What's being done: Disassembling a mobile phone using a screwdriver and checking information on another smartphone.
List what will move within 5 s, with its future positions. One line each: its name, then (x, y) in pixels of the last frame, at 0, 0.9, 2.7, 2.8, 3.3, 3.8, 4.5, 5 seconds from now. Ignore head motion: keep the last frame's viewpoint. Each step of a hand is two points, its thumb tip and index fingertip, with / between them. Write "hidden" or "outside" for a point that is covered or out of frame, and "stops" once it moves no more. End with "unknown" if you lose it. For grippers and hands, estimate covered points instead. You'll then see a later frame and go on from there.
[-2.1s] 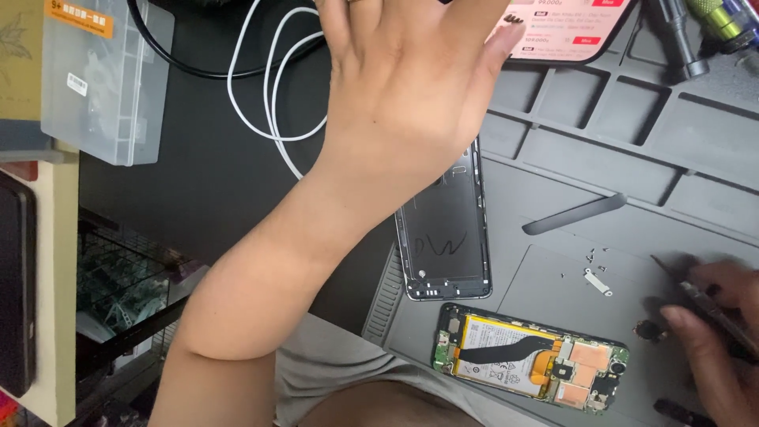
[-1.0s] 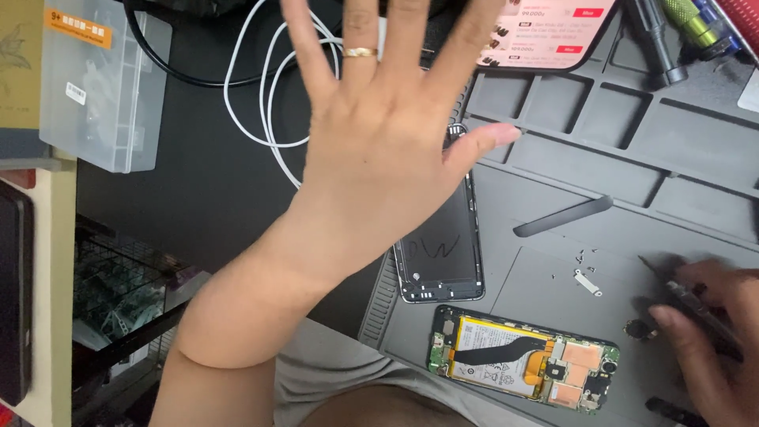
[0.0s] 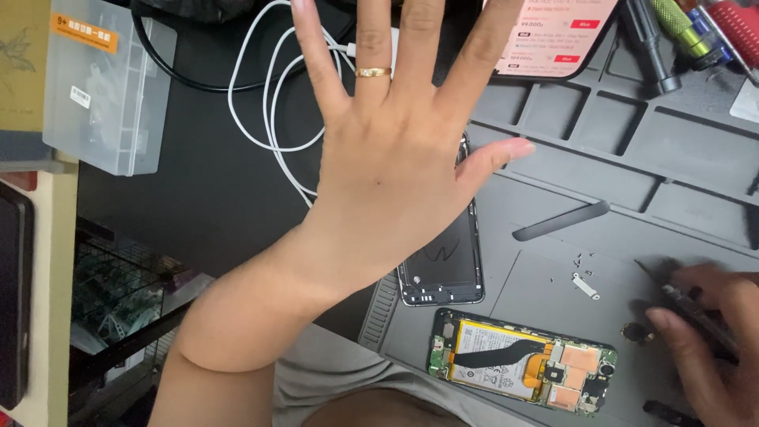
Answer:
smartphone in black case: (550, 31) (550, 31) (550, 31) (566, 5) outside outside (719, 204) (715, 204)
precision screwdriver: (699, 314) (699, 316) (694, 309) (697, 309) (723, 327) (752, 347) stops
left hand: (535, 143)/outside (527, 143)/outside outside outside unknown
right hand: (657, 321)/(679, 279) (659, 319)/(683, 279) (665, 319)/(687, 280) (671, 318)/(694, 283) outside outside (691, 337)/(738, 221) (671, 336)/(736, 229)

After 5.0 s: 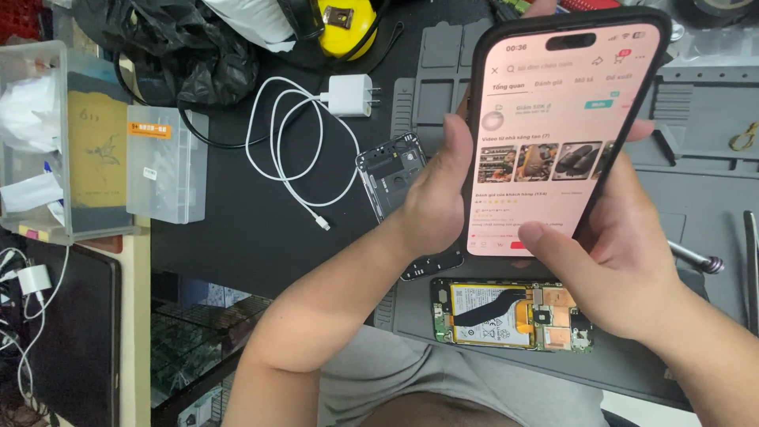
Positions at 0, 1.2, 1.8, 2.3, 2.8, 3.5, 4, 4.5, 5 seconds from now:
smartphone in black case: (555, 136) (554, 139) (554, 138) (554, 138) (554, 139) (551, 138) (551, 138) (563, 151) (567, 154)
left hand: (456, 121)/(554, 119) (451, 122)/(539, 95) (449, 121)/(551, 112) (452, 121)/(552, 101) (453, 119)/(547, 97) (451, 121)/(549, 102) (451, 123)/(554, 108) (470, 132)/(552, 82) (472, 136)/(539, 94)
right hand: (529, 227)/(550, 145) (525, 226)/(546, 143) (520, 237)/(548, 133) (537, 219)/(546, 138) (532, 222)/(545, 144) (528, 231)/(546, 142) (531, 229)/(555, 134) (581, 192)/(562, 210) (592, 184)/(581, 225)

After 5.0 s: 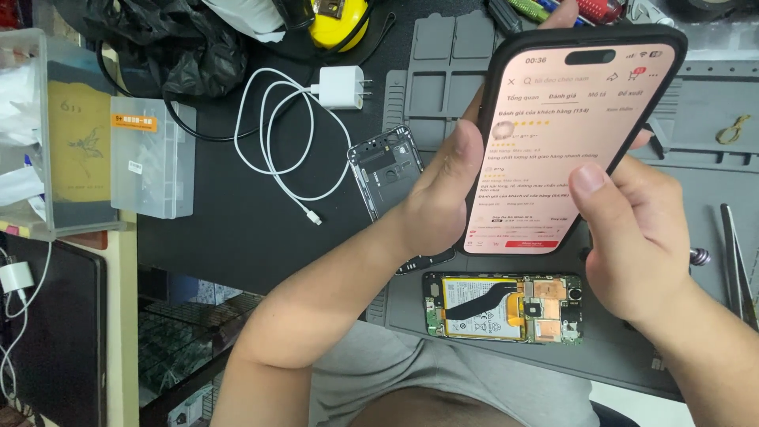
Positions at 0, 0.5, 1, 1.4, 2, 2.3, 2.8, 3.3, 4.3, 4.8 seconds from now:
smartphone in black case: (562, 142) (564, 148) (579, 157) (556, 144) (558, 142) (557, 143) (569, 148) (558, 146) (549, 145) (546, 149)
left hand: (468, 122)/(534, 81) (481, 125)/(565, 48) (497, 155)/(579, 69) (464, 115)/(543, 83) (460, 114)/(544, 82) (461, 106)/(553, 38) (483, 130)/(565, 43) (448, 128)/(560, 144) (454, 123)/(541, 112) (449, 130)/(537, 100)
right hand: (587, 173)/(575, 215) (608, 178)/(624, 221) (654, 159)/(624, 226) (583, 194)/(563, 213) (563, 201)/(544, 196) (545, 212)/(543, 198) (537, 202)/(551, 183) (538, 220)/(560, 157) (520, 230)/(537, 186) (533, 233)/(544, 189)

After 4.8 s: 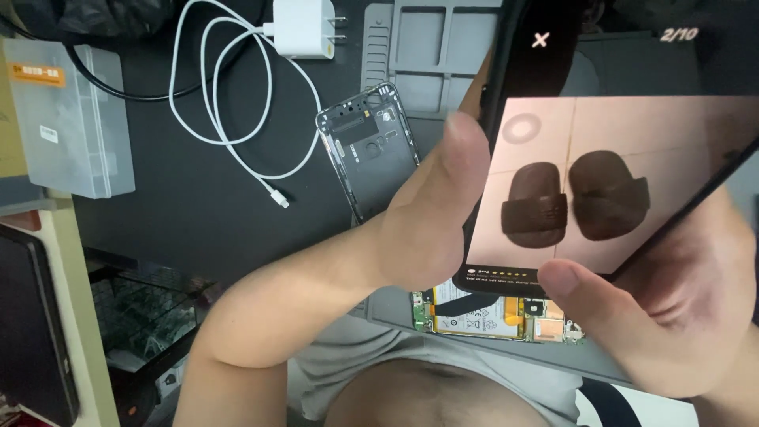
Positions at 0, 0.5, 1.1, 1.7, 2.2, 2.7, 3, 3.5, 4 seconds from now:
smartphone in black case: (599, 148) (586, 149) (591, 140) (584, 139) (579, 136) (588, 133) (560, 145) (578, 138) (574, 139)
left hand: (454, 116)/(588, 66) (545, 206)/(555, 135) (526, 177)/(493, 156) (514, 158)/(541, 75) (508, 150)/(534, 92) (485, 116)/(565, 60) (477, 60)/(558, 65) (469, 67)/outside (474, 80)/(571, 28)
right hand: (562, 263)/(584, 204) (561, 251)/(586, 184) (558, 256)/(593, 165) (558, 261)/(572, 140) (562, 250)/(567, 124) (570, 256)/(580, 151) (540, 258)/(551, 144) (573, 241)/(562, 150) (583, 215)/(566, 144)

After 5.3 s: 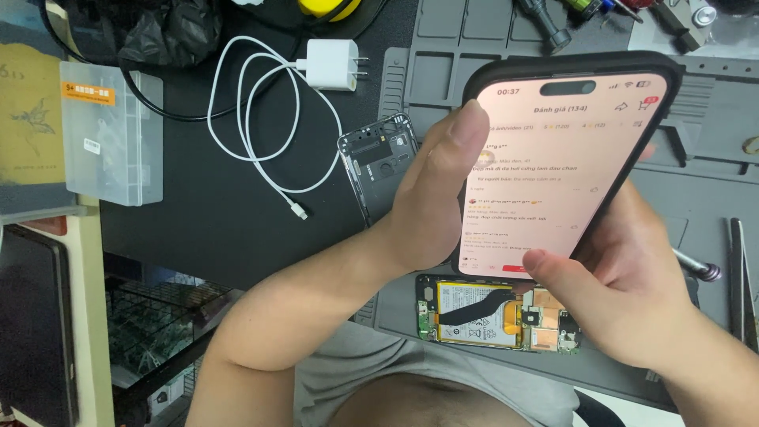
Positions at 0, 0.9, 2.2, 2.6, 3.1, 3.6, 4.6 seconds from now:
left hand: (479, 107)/(542, 167) (480, 106)/(554, 149) (482, 107)/(555, 156) (485, 109)/(541, 161) (496, 126)/(533, 158) (488, 118)/(530, 171) (486, 112)/(545, 156)
right hand: (533, 254)/(542, 171) (530, 251)/(541, 167) (560, 231)/(542, 184) (586, 217)/(532, 162) (591, 218)/(540, 151) (592, 217)/(534, 162) (580, 225)/(536, 171)

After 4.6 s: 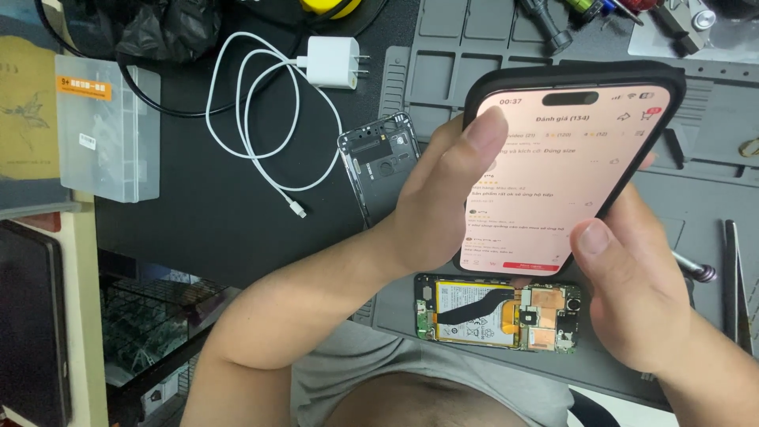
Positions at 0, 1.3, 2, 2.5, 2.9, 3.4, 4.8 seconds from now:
smartphone in black case: (555, 173) (553, 171) (552, 170) (554, 169) (554, 169) (554, 165) (515, 196)
left hand: (493, 113)/(551, 158) (484, 115)/(571, 150) (499, 113)/(568, 130) (505, 114)/(568, 128) (478, 105)/(565, 138) (477, 97)/(576, 128) (493, 149)/(496, 175)
right hand: (584, 227)/(539, 173) (578, 227)/(540, 167) (538, 240)/(532, 179) stops

